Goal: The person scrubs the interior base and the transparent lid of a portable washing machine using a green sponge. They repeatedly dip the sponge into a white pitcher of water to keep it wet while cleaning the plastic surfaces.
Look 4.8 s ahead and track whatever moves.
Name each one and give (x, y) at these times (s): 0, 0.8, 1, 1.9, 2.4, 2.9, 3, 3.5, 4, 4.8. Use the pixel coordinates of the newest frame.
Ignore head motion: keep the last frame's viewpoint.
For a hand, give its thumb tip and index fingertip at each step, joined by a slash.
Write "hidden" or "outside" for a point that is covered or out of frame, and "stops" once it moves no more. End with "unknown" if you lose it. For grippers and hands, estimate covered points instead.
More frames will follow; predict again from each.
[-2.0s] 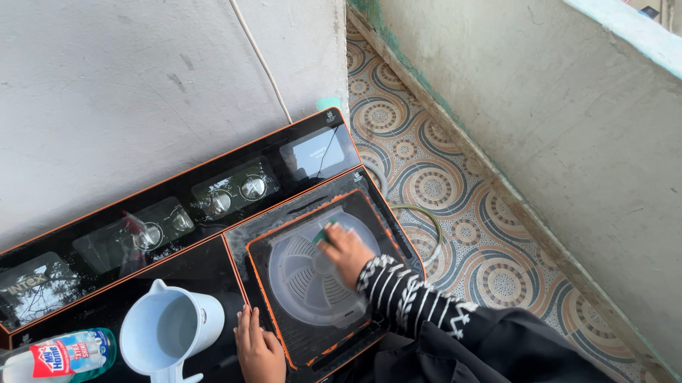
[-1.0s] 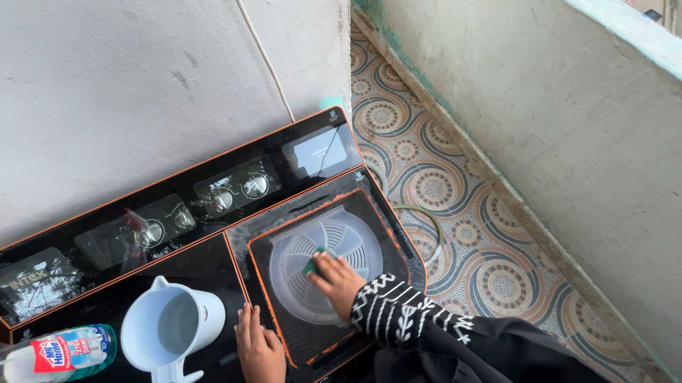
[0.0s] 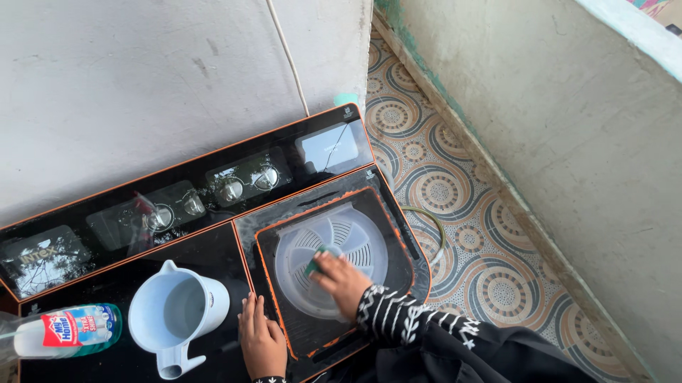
green sponge: (319, 263) (309, 258) (301, 273) (318, 241) (306, 261) (358, 214) (342, 224) (298, 277) (363, 206) (296, 269)
right hand: (338, 291)/(312, 269) (328, 290)/(303, 266) (321, 305)/(295, 282) (338, 268)/(310, 246) (331, 288)/(301, 264) (365, 242)/(348, 214) (355, 252)/(336, 224) (318, 310)/(289, 283) (371, 232)/(350, 208) (317, 298)/(290, 274)

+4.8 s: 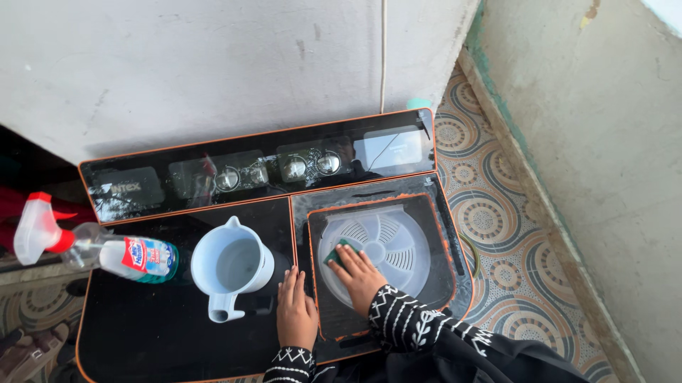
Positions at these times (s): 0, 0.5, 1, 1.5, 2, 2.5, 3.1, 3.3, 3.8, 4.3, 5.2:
green sponge: (339, 254) (403, 217) (339, 259) (407, 215) (342, 252) (384, 220) (348, 231) (335, 248) (397, 208) (342, 229) (396, 203)
right hand: (354, 286)/(332, 257) (407, 245)/(394, 217) (356, 291)/(332, 264) (410, 242)/(395, 214) (358, 288)/(337, 258) (393, 247)/(378, 219) (362, 260)/(342, 231) (348, 282)/(327, 253) (400, 233)/(389, 206) (357, 257)/(339, 231) (393, 226)/(390, 197)

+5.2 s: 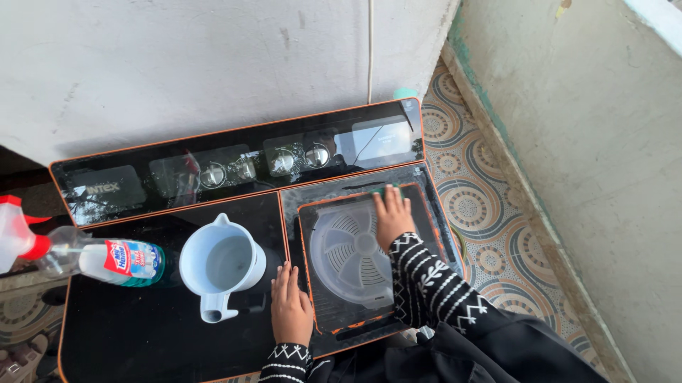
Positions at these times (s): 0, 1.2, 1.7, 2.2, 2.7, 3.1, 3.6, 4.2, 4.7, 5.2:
green sponge: (385, 195) (411, 180) (304, 230) (358, 188) (389, 176) (303, 221) (371, 180) (323, 214) (369, 178) (302, 209)
right hand: (383, 218)/(378, 189) (407, 203)/(405, 175) (318, 261)/(296, 235) (362, 209)/(353, 183) (390, 196)/(383, 168) (314, 254)/(291, 230) (375, 202)/(364, 176) (337, 239)/(317, 215) (372, 201)/(361, 176) (311, 237)/(290, 212)

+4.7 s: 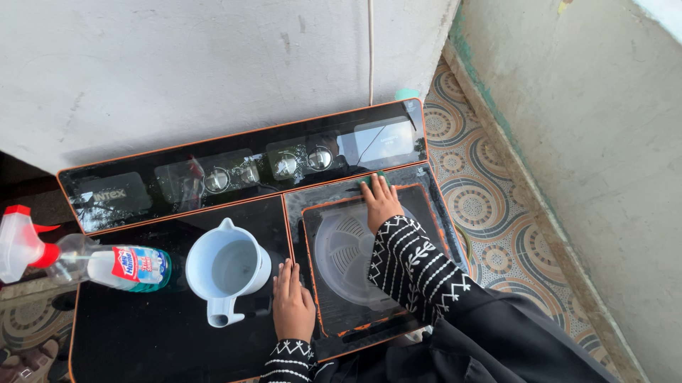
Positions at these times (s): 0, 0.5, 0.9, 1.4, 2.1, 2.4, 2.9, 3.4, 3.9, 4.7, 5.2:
green sponge: (371, 182) (305, 213) (302, 198) (403, 176) (420, 213) (333, 259) (327, 262) (314, 249) (321, 277) (321, 303) (308, 249)
left hand: (301, 285)/(295, 264) (302, 287)/(297, 265) (302, 287)/(297, 265) (301, 284)/(296, 264) (299, 280)/(296, 262) (302, 281)/(298, 260) (361, 279)/(346, 254) (338, 263)/(326, 242) (337, 288)/(327, 263) (340, 313)/(326, 287) (322, 257)/(310, 235)
right hand: (374, 205)/(363, 180) (314, 241)/(293, 217) (315, 221)/(293, 199) (404, 197)/(394, 170) (421, 239)/(410, 210) (349, 291)/(330, 262) (374, 271)/(359, 251) (386, 267)/(383, 242) (435, 243)/(441, 221) stops

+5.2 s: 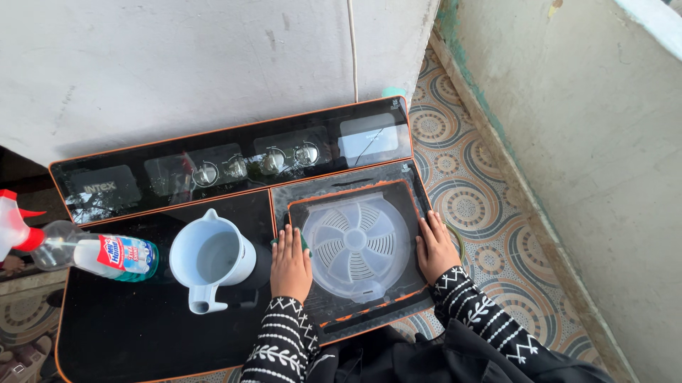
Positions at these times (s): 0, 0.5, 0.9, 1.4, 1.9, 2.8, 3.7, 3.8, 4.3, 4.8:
green sponge: (293, 242) (311, 305) (304, 257) (305, 264) (306, 296) (304, 301) (305, 298) (304, 304) (305, 254) (302, 262)
left hand: (307, 250)/(295, 228) (325, 319)/(314, 290) (321, 267)/(309, 244) (321, 274)/(308, 251) (321, 309)/(307, 282) (319, 316)/(307, 289) (319, 311)/(307, 284) (318, 318)/(306, 291) (321, 264)/(308, 240) (316, 270)/(305, 247)

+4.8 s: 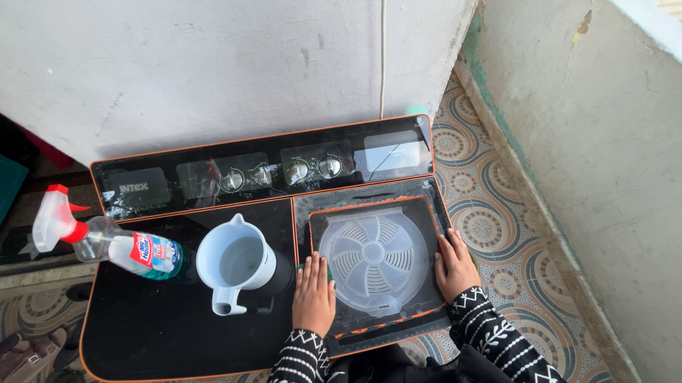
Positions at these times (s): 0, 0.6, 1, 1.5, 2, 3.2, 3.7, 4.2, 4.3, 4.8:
green sponge: (319, 272) (370, 251) (320, 257) (368, 243) (320, 252) (388, 217) (431, 255) (423, 204) (422, 205) (434, 231)
left hand: (332, 281)/(322, 257) (388, 263)/(377, 239) (337, 263)/(322, 241) (386, 252)/(374, 230) (336, 256)/(319, 236) (405, 229)/(397, 205) (445, 279)/(447, 247) (437, 216)/(432, 192) (437, 216)/(431, 193) (449, 258)/(444, 227)
right hand: (438, 255)/(442, 235) (439, 254)/(443, 233) (438, 254)/(442, 233) (438, 253)/(442, 233) (437, 253)/(441, 232) (441, 251)/(444, 233) (451, 250)/(453, 230) (453, 249)/(453, 230) (453, 249)/(453, 230) (460, 250)/(457, 230)

